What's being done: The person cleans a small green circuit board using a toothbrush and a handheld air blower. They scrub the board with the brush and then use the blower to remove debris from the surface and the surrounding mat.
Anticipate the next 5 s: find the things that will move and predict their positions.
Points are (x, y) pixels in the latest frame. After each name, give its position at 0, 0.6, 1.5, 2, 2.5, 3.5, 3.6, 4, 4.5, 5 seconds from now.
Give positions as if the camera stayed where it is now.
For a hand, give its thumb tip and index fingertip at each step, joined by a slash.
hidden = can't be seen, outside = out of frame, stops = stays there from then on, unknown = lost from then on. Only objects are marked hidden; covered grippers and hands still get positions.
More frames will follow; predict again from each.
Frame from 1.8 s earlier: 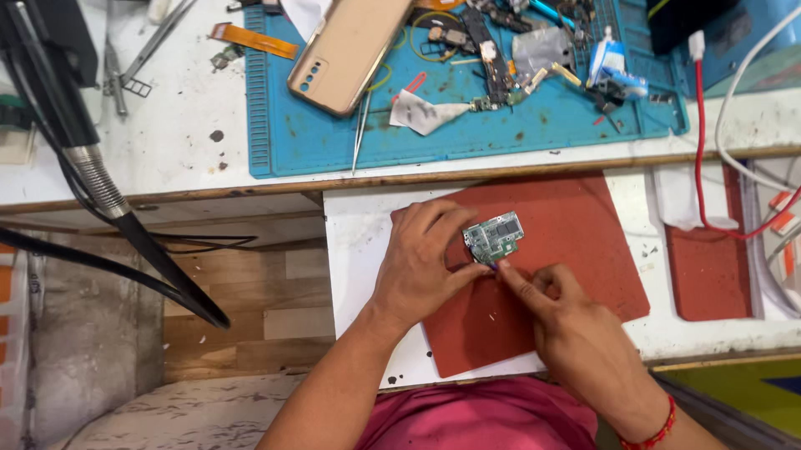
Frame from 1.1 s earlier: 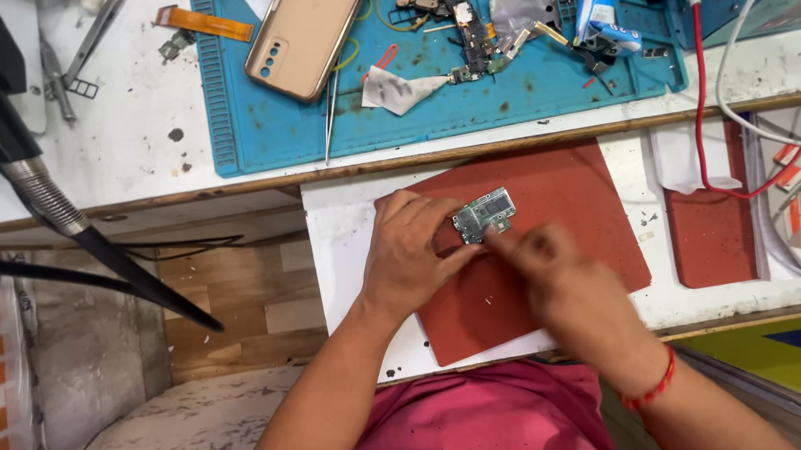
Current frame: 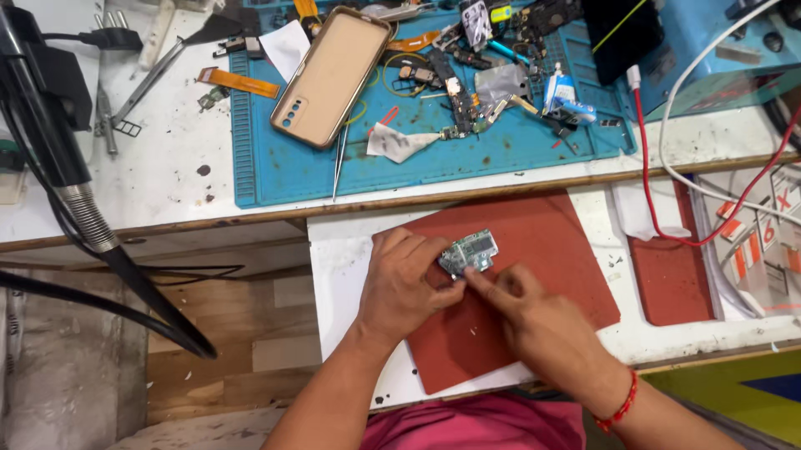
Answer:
purple and green toothbrush: (461, 267) (492, 245) (484, 247) (461, 265) (478, 269) (479, 239) (460, 268) (447, 258) (462, 264) (470, 251)
left hand: (458, 285)/(449, 249) (458, 279)/(443, 252) (462, 290)/(433, 258) (458, 289)/(433, 253) (462, 284)/(437, 242) (462, 292)/(437, 254) (457, 292)/(438, 253) (452, 286)/(434, 242) (459, 290)/(436, 261) (457, 292)/(431, 262)
right hand: (511, 311)/(467, 268) (529, 287)/(501, 248) (525, 294)/(491, 252) (507, 306)/(473, 268) (529, 310)/(486, 268) (526, 282)/(491, 241) (519, 316)/(469, 271) (511, 301)/(467, 259) (516, 313)/(470, 267) (515, 296)/(482, 254)

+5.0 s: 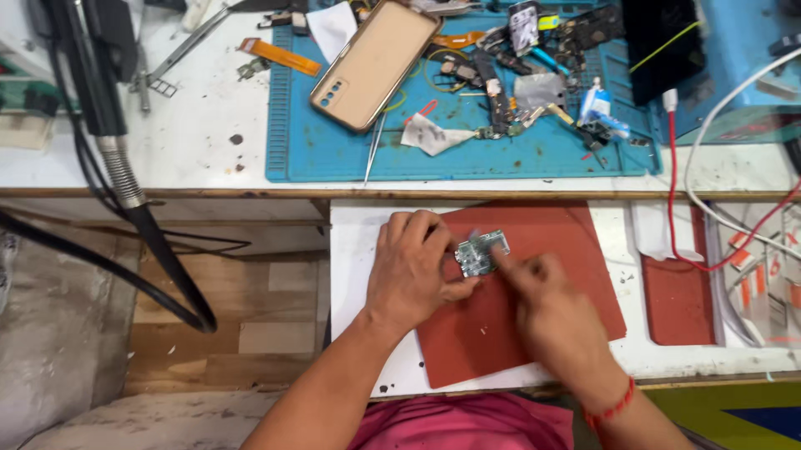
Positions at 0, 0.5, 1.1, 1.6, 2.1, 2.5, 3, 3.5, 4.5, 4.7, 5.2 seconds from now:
purple and green toothbrush: (486, 246) (496, 236) (488, 260) (500, 235) (501, 252) (493, 241) (492, 233) (490, 249) (476, 254) (482, 251) (474, 256)
left hand: (470, 285)/(448, 253) (472, 291)/(453, 253) (477, 281)/(457, 246) (478, 280)/(457, 251) (472, 287)/(454, 248) (476, 287)/(451, 248) (471, 283)/(448, 244) (469, 285)/(452, 234) (477, 273)/(468, 239) (479, 276)/(457, 249) (475, 275)/(460, 243)
right hand: (524, 295)/(497, 251) (535, 281)/(509, 234) (531, 303)/(500, 260) (537, 279)/(512, 234) (542, 295)/(511, 252) (534, 288)/(502, 245) (531, 277)/(504, 238) (533, 298)/(503, 255) (521, 304)/(487, 257) (528, 294)/(490, 247) (521, 306)/(484, 260)

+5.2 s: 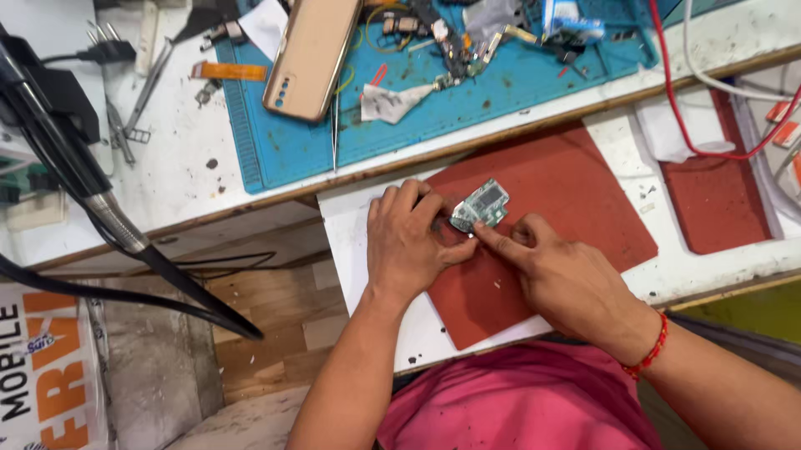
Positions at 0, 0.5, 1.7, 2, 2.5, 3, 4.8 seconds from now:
small green circuit board: (481, 206) (483, 206) (477, 212) (477, 210) (460, 216) (454, 221) hidden
purple and green toothbrush: (467, 224) (479, 211) (487, 189) (499, 207) (470, 217) (462, 224) (557, 198)
right hand: (530, 264)/(477, 226) (538, 248)/(488, 208) (539, 231)/(501, 192) (548, 242)/(510, 207) (526, 255)/(479, 223) (518, 265)/(470, 236) (568, 225)/(573, 181)

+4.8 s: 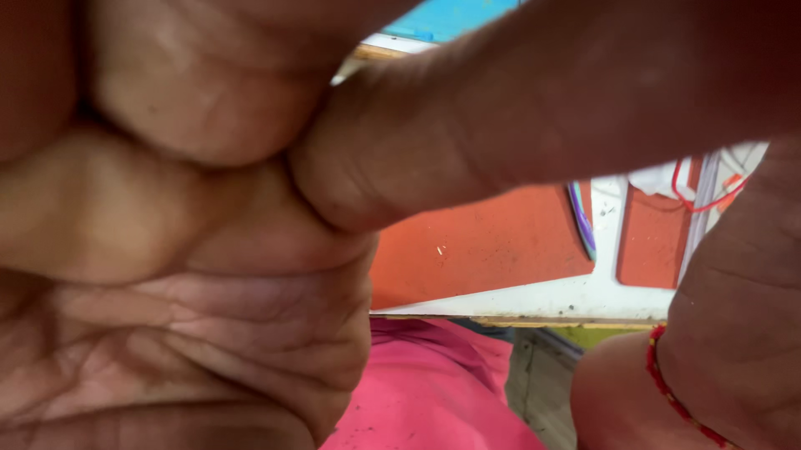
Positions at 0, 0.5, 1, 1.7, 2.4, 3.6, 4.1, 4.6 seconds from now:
small green circuit board: hidden (450, 165) (450, 165) (450, 165) (463, 176) (445, 167) (438, 160) (438, 162)
black handheld air blower with hose: hidden hidden hidden (365, 192) (297, 176) (313, 175) (283, 164) (302, 187)
right hand: (583, 215)/(603, 169) (633, 222)/(626, 155) (464, 250)/(487, 213) (452, 229)/(461, 182) (493, 188)/(471, 140) (478, 175)/(461, 132) stops

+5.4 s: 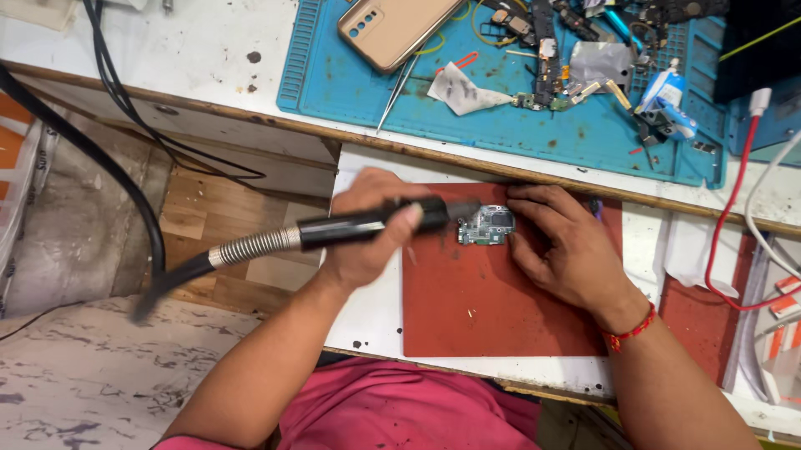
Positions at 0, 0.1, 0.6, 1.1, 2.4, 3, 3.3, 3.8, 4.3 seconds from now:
black handheld air blower with hose: (374, 224) (378, 231) (380, 238) (376, 234) (384, 244) (367, 223) (382, 238) (382, 228) (380, 215)

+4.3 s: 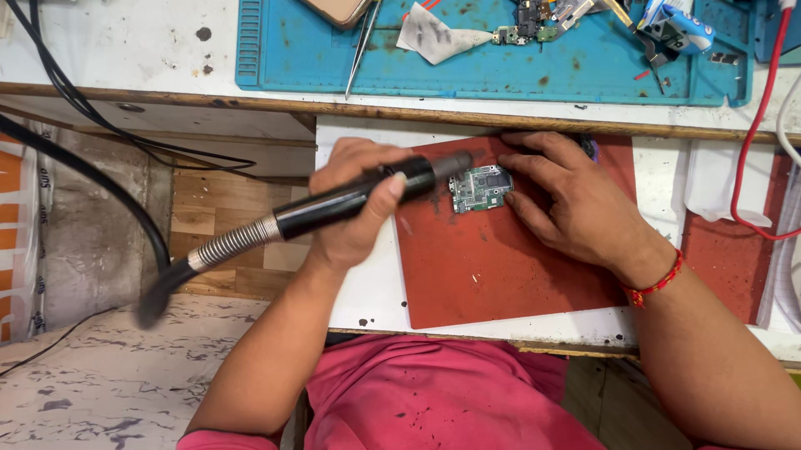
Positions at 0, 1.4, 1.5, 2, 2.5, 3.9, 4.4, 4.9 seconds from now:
small green circuit board: (481, 189) (475, 205) (473, 202) (467, 194) (469, 197) (468, 185) (468, 185) (463, 191)
black handheld air blower with hose: (357, 198) (336, 254) (339, 256) (336, 240) (352, 253) (348, 268) (344, 255) (344, 252)
left hand: (410, 195)/(414, 173) (378, 238)/(383, 210) (379, 238)/(384, 212) (386, 229)/(380, 204) (400, 235)/(388, 202) (390, 243)/(384, 213) (395, 241)/(386, 208) (397, 244)/(386, 216)
right hand: (510, 200)/(501, 156) (506, 208)/(495, 173) (504, 209)/(494, 172) (500, 207)/(492, 168) (501, 208)/(494, 169) (505, 190)/(496, 152) (502, 192)/(492, 155) (499, 199)/(487, 161)

